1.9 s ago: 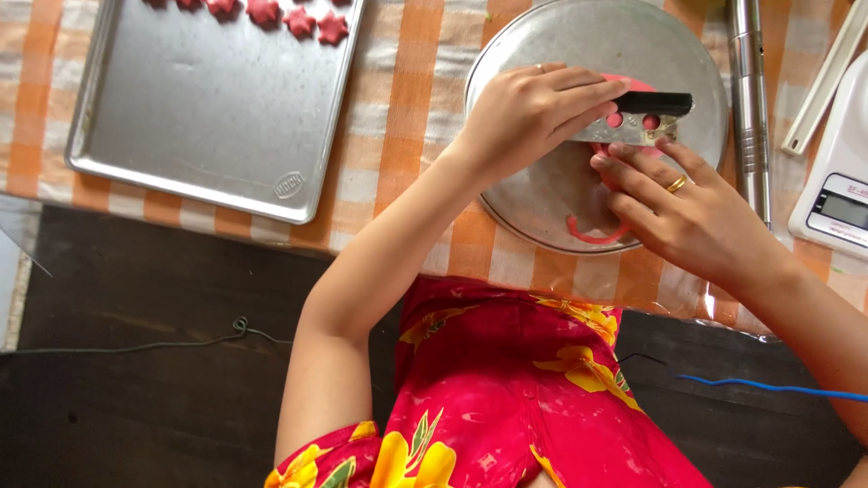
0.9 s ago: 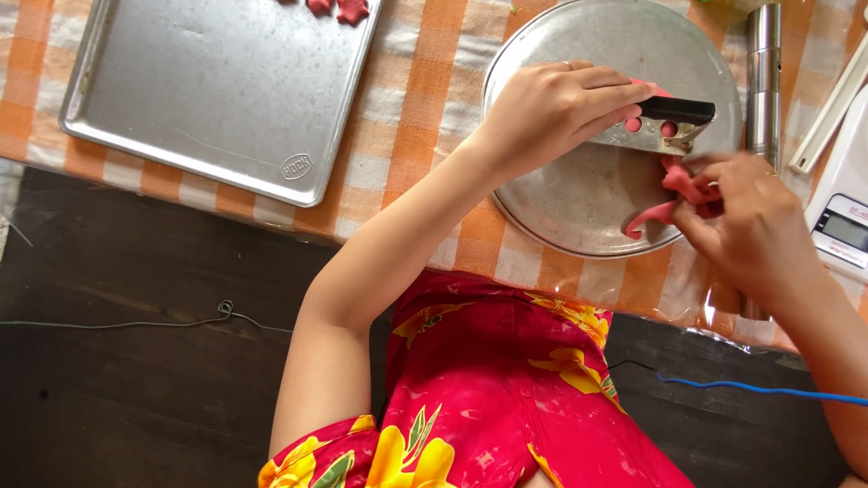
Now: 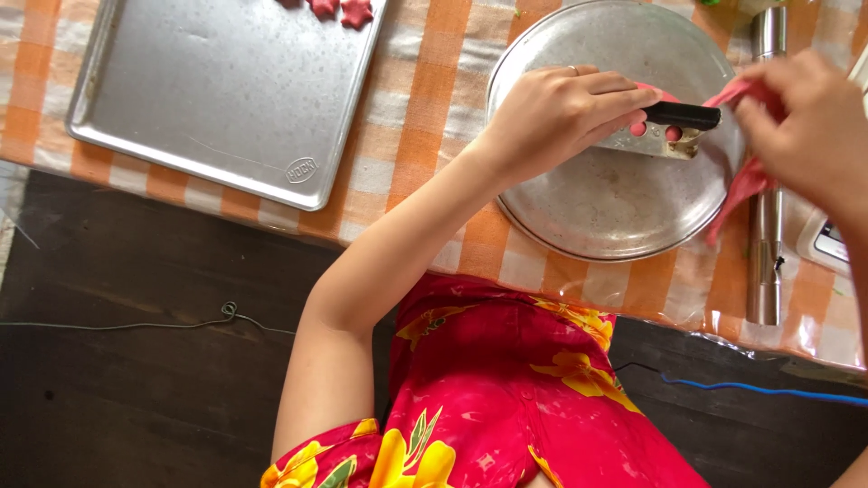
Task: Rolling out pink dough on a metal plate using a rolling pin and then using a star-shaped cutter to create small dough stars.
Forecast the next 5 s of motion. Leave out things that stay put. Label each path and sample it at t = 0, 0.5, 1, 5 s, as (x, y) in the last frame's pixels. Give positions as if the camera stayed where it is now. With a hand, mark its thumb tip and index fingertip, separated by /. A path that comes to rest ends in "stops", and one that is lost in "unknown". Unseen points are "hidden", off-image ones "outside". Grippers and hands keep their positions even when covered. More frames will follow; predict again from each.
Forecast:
pink dough scrap: (750, 136) (700, 39) (698, 68) hidden
left hand: (637, 111)/(654, 97) (636, 117)/(654, 99) (636, 117)/(657, 94) (609, 85)/(630, 32)
right hand: (740, 99)/(740, 75) outside (662, 98)/(693, 81) outside

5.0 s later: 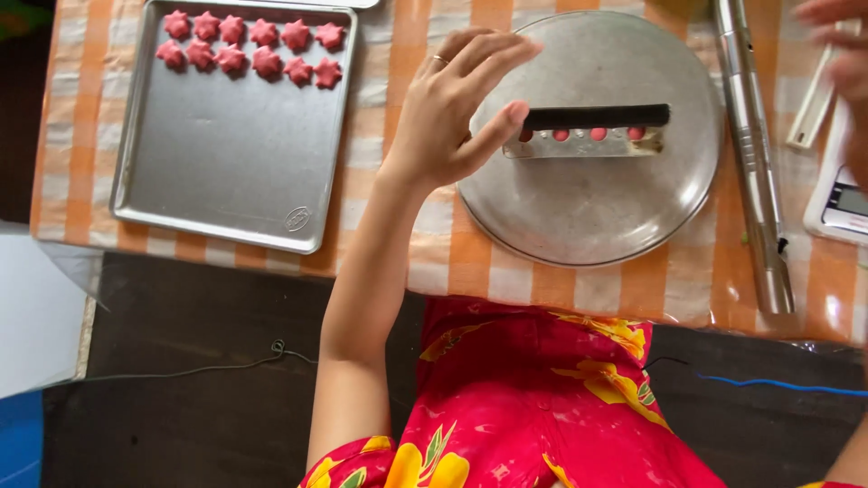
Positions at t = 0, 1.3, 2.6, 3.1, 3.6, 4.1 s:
left hand: (524, 101)/(537, 49) (525, 162)/(521, 105) stops
right hand: (835, 49)/(818, 19) (648, 165)/(655, 106) stops

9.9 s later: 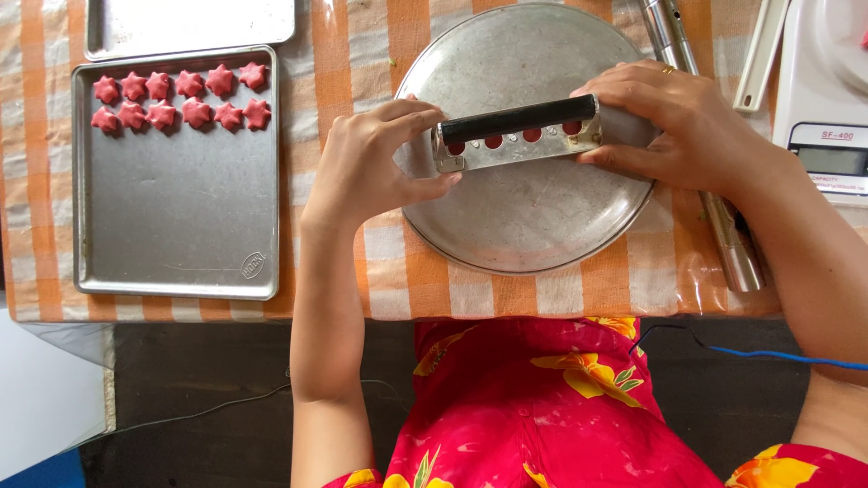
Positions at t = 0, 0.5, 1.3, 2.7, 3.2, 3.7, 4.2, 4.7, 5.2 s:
metal star cutter with black handle: (517, 133) (517, 133) (518, 134) (520, 126) (536, 106) (528, 117) (528, 116) (529, 119) (528, 126)
pink dough star: (532, 134) (532, 134) (532, 134) (535, 129) (549, 109) (543, 117) (541, 120) hidden hidden
left hand: (461, 173)/(445, 122) (461, 175)/(446, 119) (459, 177)/(443, 131) (464, 167)/(442, 122) (465, 165)/(444, 81) (485, 166)/(468, 116) (494, 166)/(467, 120) (500, 173)/(466, 128) (499, 173)/(470, 134)
right hand: (589, 163)/(583, 97) (592, 165)/(583, 99) (595, 163)/(589, 99) (595, 158)/(597, 89) (606, 140)/(618, 67) (602, 149)/(668, 94) (558, 185)/(565, 154) (551, 189)/(562, 147) (550, 195)/(561, 151)

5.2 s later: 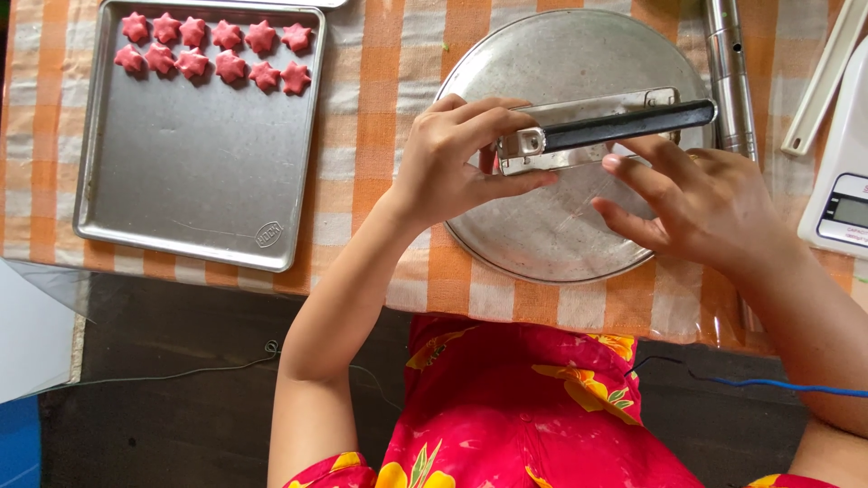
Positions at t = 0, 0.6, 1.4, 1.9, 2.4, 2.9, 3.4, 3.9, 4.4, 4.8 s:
right hand: (591, 206)/(615, 163) (588, 212)/(609, 162) (588, 211)/(604, 160) (587, 211)/(608, 159) (586, 213)/(603, 159) stops

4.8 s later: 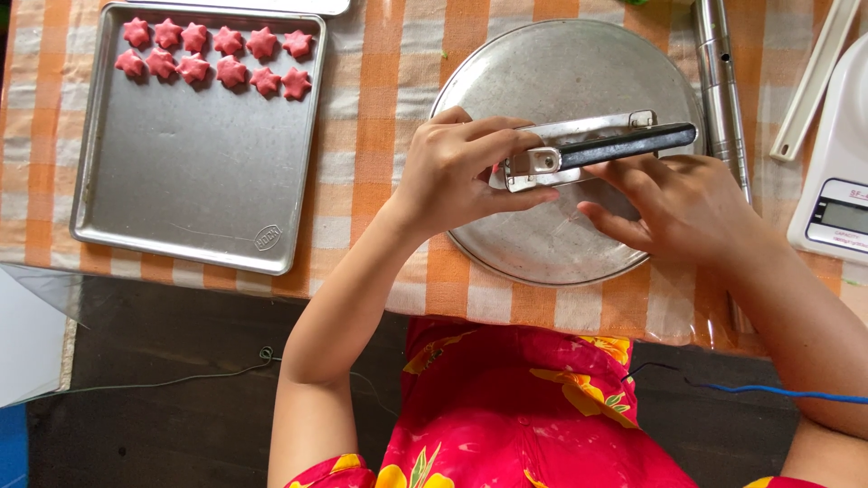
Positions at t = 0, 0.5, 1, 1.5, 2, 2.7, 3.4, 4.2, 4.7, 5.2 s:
metal star cutter with black handle: (591, 149) (593, 147) (608, 127) (506, 41) (501, 38) (449, 33) (457, 39) (436, 38) stops
left hand: (558, 186)/(536, 147) (560, 186)/(539, 143) (558, 173)/(545, 123) (477, 65)/(462, 75) (448, 48)/(423, 46) (452, 54)/(412, 73) (426, 61)/(427, 67) (516, 160)/(511, 150) (498, 153)/(514, 127) (508, 154)/(502, 150)
right hand: (584, 212)/(596, 163) (583, 210)/(593, 167) (607, 175)/(623, 156) (664, 146)/(674, 138) (684, 127)/(696, 117) (672, 128)/(681, 121) (673, 129)/(680, 116) (691, 126)/(692, 111) (602, 144)/(613, 108) (554, 110)/(560, 89)

